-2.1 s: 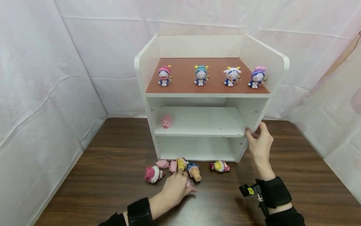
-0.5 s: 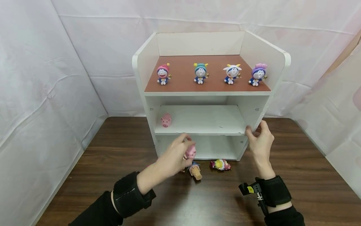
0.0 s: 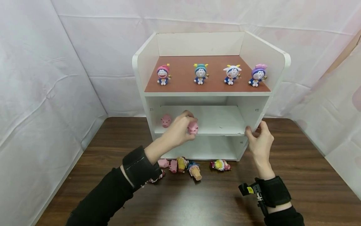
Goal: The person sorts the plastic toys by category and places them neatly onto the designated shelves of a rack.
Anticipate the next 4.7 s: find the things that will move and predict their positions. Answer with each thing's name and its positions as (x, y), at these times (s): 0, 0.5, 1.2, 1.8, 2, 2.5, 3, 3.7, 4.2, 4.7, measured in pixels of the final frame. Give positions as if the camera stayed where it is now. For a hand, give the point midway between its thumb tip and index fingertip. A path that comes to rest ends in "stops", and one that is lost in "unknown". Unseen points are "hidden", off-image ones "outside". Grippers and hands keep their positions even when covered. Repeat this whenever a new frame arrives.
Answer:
left hand: (195, 129) (194, 124) (193, 122) (192, 131) (190, 145) (181, 164) (174, 168) (174, 171) (173, 177) (174, 177)

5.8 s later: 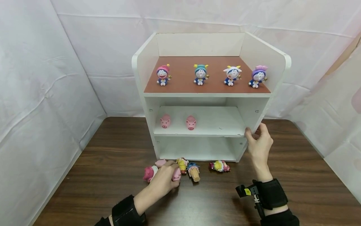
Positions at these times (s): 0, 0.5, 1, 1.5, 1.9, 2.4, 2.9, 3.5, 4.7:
pink pig toy: (177, 175) (196, 165) (212, 143) (219, 129) (220, 124) (219, 124) (220, 124) (216, 123) (216, 123)
left hand: (177, 176) (198, 166) (215, 143) (220, 128) (219, 129) (219, 123) (223, 121) (209, 142) (165, 166)

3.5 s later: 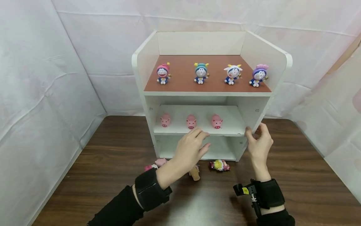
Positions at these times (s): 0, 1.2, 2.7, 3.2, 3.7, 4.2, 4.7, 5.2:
pink pig toy: (161, 162) hidden (172, 169) (172, 168) (174, 168) (176, 164) (194, 158) (220, 150)
left hand: (209, 141) (165, 165) (172, 172) (175, 169) (173, 171) (175, 169) (195, 160) (221, 151)

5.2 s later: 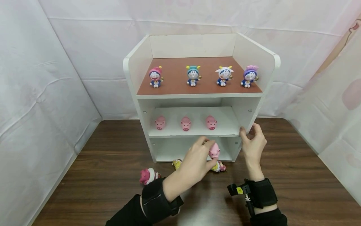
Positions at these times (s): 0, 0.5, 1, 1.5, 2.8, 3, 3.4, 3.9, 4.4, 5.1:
pink pig toy: (214, 151) (230, 136) (236, 125) stops
left hand: (216, 152) (232, 138) (236, 128) (238, 126) (234, 133) (220, 142) (196, 156) (168, 171) (153, 178) (156, 180)

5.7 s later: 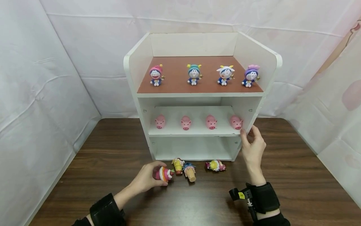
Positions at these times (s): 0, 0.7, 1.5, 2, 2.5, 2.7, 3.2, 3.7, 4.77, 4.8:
pink and orange cupcake figurine: (162, 174) (159, 174) (153, 174) (155, 174) (155, 175) (157, 174) (157, 173) (167, 159) (173, 148) (173, 148)
left hand: (165, 177) (156, 173) (151, 174) (151, 172) (154, 171) (155, 171) (154, 170) (162, 156) (168, 143) (168, 143)

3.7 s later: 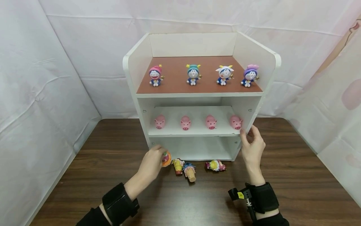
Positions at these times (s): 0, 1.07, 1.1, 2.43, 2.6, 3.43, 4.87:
pink and orange cupcake figurine: (166, 159) (172, 148) (172, 148) (168, 145) (166, 146) hidden (166, 145)
left hand: (162, 156) (168, 143) (168, 143) (166, 145) (165, 144) (167, 145) (172, 155)

